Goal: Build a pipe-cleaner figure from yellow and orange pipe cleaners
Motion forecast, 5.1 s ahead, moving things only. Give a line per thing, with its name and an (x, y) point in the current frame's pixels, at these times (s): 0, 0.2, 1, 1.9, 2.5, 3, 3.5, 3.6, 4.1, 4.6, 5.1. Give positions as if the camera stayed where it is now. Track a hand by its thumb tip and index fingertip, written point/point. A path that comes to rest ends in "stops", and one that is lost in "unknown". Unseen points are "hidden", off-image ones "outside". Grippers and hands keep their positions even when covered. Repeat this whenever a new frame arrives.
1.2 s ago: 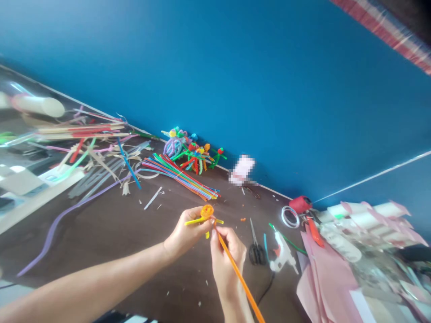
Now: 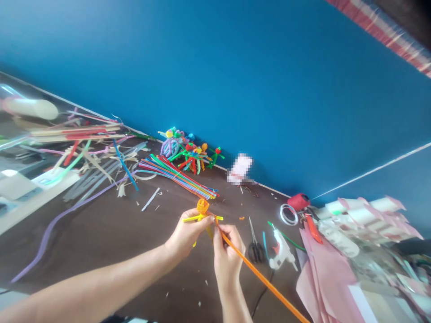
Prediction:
yellow pipe-cleaner figure with orange head: (202, 217) (204, 219) (204, 217) (207, 218) (203, 212) (204, 213) (205, 212) (206, 211) stops
long orange pipe cleaner: (255, 270) (237, 273) (259, 238) (267, 230) (255, 251) (242, 246) (236, 242) (234, 241) (238, 243) (247, 258) (235, 259)
left hand: (215, 218)/(213, 218) (214, 219)/(212, 220) (214, 218)/(211, 220) (219, 221)/(216, 224) (214, 211)/(214, 214) (215, 213)/(211, 218) (216, 210)/(214, 215) (218, 210)/(215, 215) (219, 210)/(217, 213) stops
right hand: (217, 230)/(215, 232) (213, 232)/(211, 235) (222, 224)/(220, 230) (225, 223)/(223, 228) (218, 222)/(215, 225) (218, 224)/(215, 225) (218, 222)/(215, 222) (218, 222)/(215, 221) (222, 220)/(218, 222) (224, 221)/(222, 218) (221, 223)/(219, 222)

